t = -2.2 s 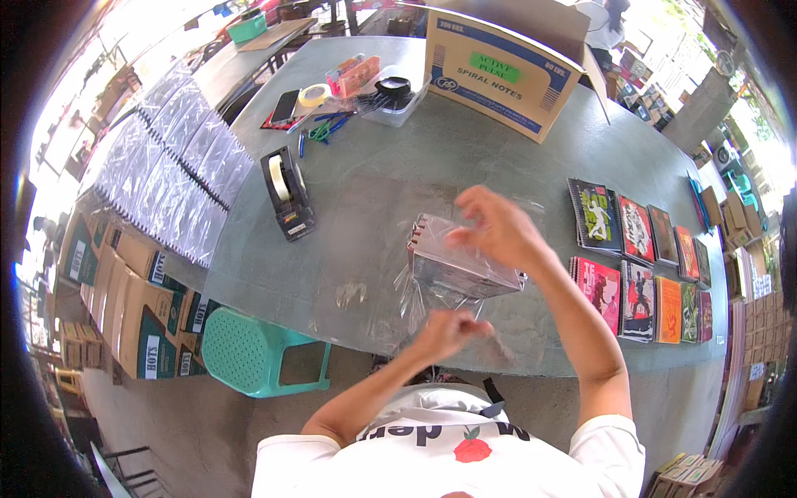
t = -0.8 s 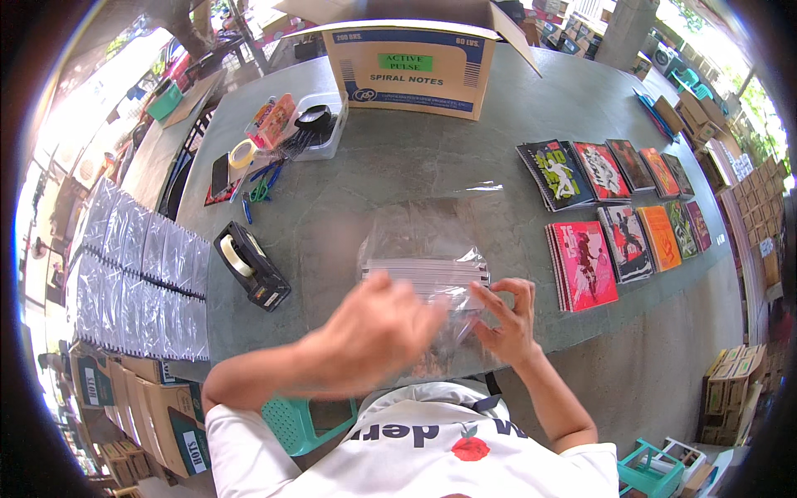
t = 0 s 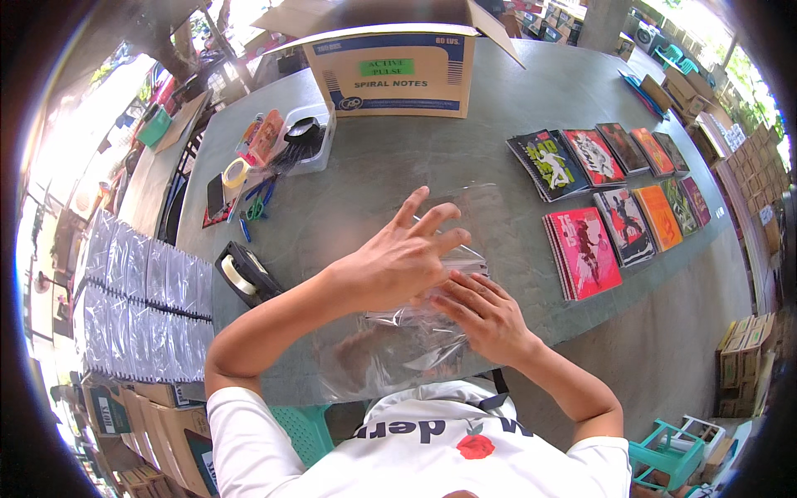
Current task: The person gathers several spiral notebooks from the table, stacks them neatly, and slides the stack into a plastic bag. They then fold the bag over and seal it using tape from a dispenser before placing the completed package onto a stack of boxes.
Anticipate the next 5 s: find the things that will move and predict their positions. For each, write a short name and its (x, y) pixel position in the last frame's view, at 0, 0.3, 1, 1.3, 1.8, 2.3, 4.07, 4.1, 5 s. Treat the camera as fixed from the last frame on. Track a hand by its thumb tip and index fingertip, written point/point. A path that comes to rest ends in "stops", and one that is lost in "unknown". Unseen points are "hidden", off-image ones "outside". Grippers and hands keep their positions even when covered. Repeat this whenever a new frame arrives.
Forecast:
plastic-wrapped notebook bundle: (430, 284) (422, 290) (419, 287) (426, 282) (418, 288) (423, 281) (257, 321) (206, 299) (70, 259)
left hand: (421, 292)/(430, 287) (380, 277)/(383, 245) (418, 315)/(382, 252) (410, 286)/(407, 259) (414, 332)/(420, 321) (244, 294)/(233, 295) (220, 353)/(174, 299) (170, 343)/(135, 293) unknown
right hand: (459, 319)/(433, 303) (452, 323)/(437, 304) (438, 314)/(436, 296) (450, 268)/(458, 250) (460, 305)/(437, 278) (448, 307)/(401, 293) (484, 370)/(429, 333) (490, 397)/(429, 354) outside

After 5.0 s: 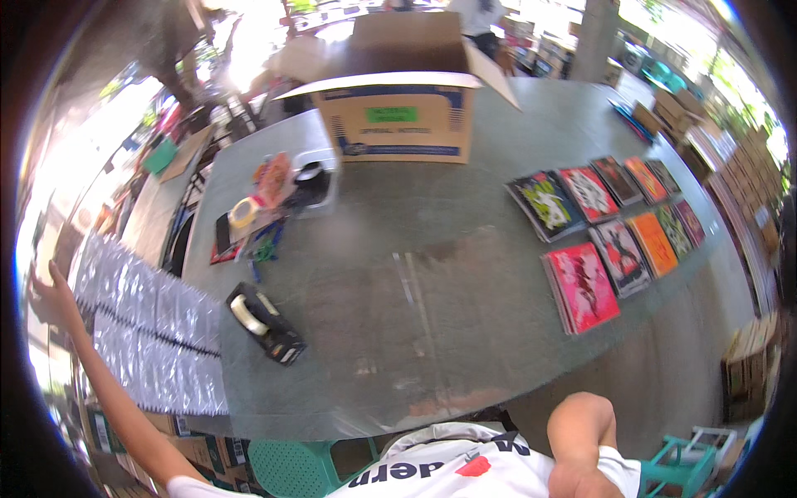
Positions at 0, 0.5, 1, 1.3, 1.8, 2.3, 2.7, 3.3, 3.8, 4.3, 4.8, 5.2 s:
stack of assorted spiral notebooks: hidden (564, 294) (609, 242) (628, 238) (668, 258) (664, 270) (679, 252) (671, 241) (670, 256) (678, 270) stops
right hand: outside (619, 276)/(619, 274) (623, 246)/(616, 242) (641, 246)/(628, 239) (680, 266)/(674, 262) (674, 268)/(665, 268) (690, 251)/(683, 245) (685, 242)/(674, 238) (683, 255)/(674, 248) (691, 270)/(680, 268) (703, 272)/(686, 271) (693, 278)/(686, 273)

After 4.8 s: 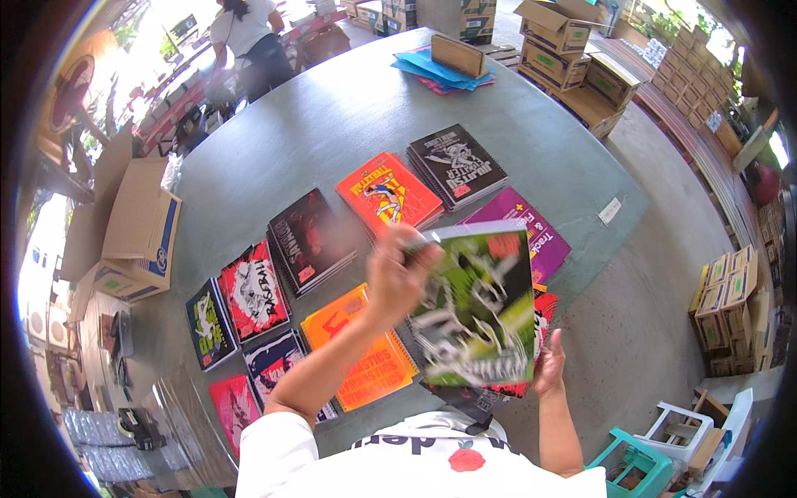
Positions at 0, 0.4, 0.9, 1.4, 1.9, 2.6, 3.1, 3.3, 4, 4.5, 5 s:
stack of assorted spiral notebooks: (488, 336) (492, 346) (489, 362) (493, 359) (478, 359) (494, 384) (230, 492) (196, 482) (152, 439) (155, 452) (196, 445)
left hand: (439, 253)/(416, 240) (394, 218)/(401, 209) (464, 195)/(467, 174) (455, 306)/(478, 320) (484, 180)/(479, 172) (372, 364)/(381, 342) outside (195, 492)/(174, 478) (159, 456)/(152, 434) (170, 463)/(153, 437) (204, 458)/(196, 447)
right hand: (559, 330)/(522, 325) (516, 360)/(514, 335) (516, 381)/(507, 353) (555, 353)/(524, 348) (503, 377)/(514, 350) (537, 387)/(527, 363) (260, 450)/(251, 451) (196, 455)/(191, 459) (162, 448)/(157, 416) (164, 465)/(163, 436) (214, 459)/(205, 432)

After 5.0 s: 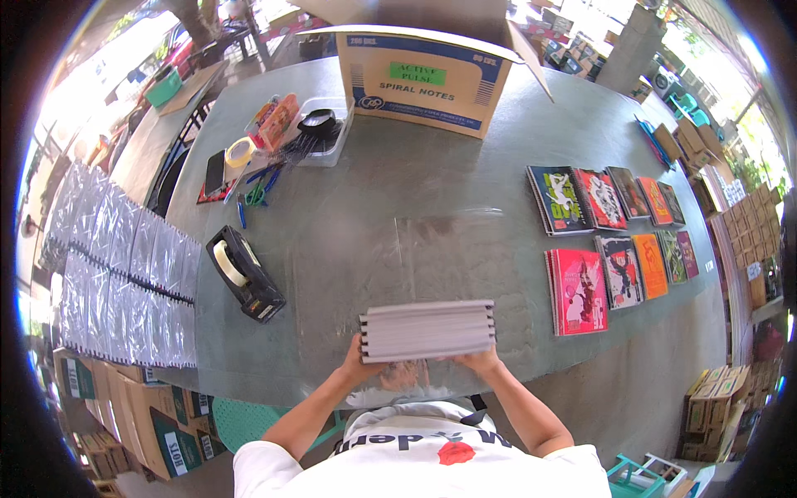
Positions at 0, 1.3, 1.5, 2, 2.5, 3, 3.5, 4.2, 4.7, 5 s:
stack of assorted spiral notebooks: (427, 331) (417, 305) stops
clear plastic wrapping sheet: hidden (411, 309) (411, 309) (411, 309) (418, 316) (444, 309) (446, 309) (423, 309) (427, 302) (430, 304)
left hand: (394, 359)/(391, 338) (404, 354)/(390, 333) (383, 349)/(372, 334) (436, 388)/(419, 361) (436, 392)/(419, 368) (490, 362)/(487, 361) (475, 361)/(470, 360) (426, 388)/(413, 362) (390, 325)/(385, 316) (374, 276)/(357, 259)
right hand: (431, 360)/(450, 314) (435, 329)/(458, 334) (466, 307)/(477, 309) (507, 301)/(505, 289) (520, 307)/(527, 301) (527, 328)/(522, 345) (534, 335)/(545, 342) (504, 296)/(510, 306) (500, 291)/(509, 306) (498, 290)/(510, 306)

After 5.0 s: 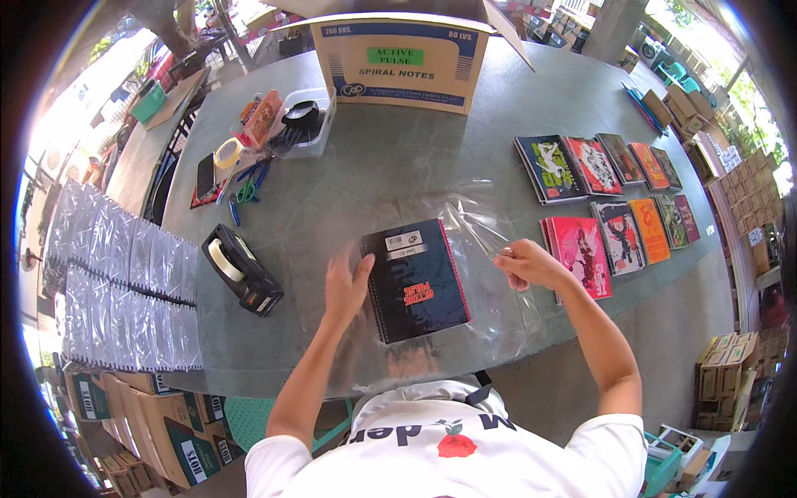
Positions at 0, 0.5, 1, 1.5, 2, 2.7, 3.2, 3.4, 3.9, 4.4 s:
clear plastic wrapping sheet: (426, 281) (408, 288) (406, 287) (408, 285) (389, 290) (409, 285) stops
left hand: (368, 259)/(350, 243) (397, 257)/(380, 227) (375, 155)/(376, 138) (394, 178)/(403, 168) (315, 252)/(312, 243) (382, 291)/(377, 293) (406, 313)/(411, 306) (368, 260)/(372, 242) (347, 336)/(342, 329) (252, 297)/(257, 298)
right hand: (494, 262)/(508, 277) (408, 300)/(420, 306) (397, 315)/(399, 287) (395, 317)/(400, 284) (391, 315)/(395, 280) (425, 328)/(398, 270) (417, 332)/(378, 289) (426, 328)/(405, 299) (411, 303)/(407, 287) (417, 300)/(407, 234)

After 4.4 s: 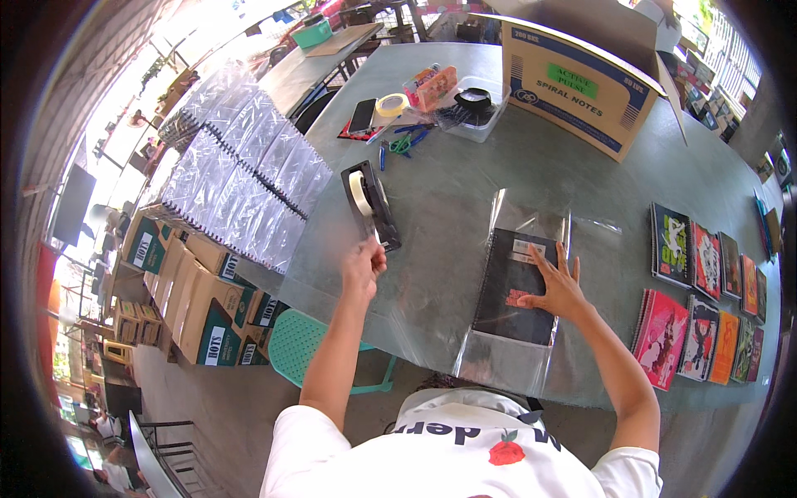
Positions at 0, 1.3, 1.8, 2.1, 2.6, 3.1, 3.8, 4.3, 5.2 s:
stack of assorted spiral notebooks: (519, 286) (539, 265) (540, 266) (548, 265) (542, 264) (541, 262) (534, 265) (534, 263) (525, 264)
clear plastic wrapping sheet: (518, 289) (540, 261) (547, 270) (549, 274) (540, 270) (542, 260) (534, 273) (528, 274) (527, 275)
left hand: (366, 237)/(369, 240) (509, 278)/(501, 219) (550, 295)/(583, 257) (483, 335)/(533, 326) (540, 263)/(547, 258) (533, 265)/(525, 229) (508, 297)/(522, 288) (356, 217)/(359, 229) (520, 290)/(507, 295)
right hand: (514, 307)/(532, 245) (568, 280)/(584, 248) (553, 309)/(590, 287) (558, 304)/(568, 280) (542, 301)/(535, 283) (539, 295)/(560, 262) (566, 287)/(564, 247) (548, 288)/(532, 255) (540, 289)/(533, 235)

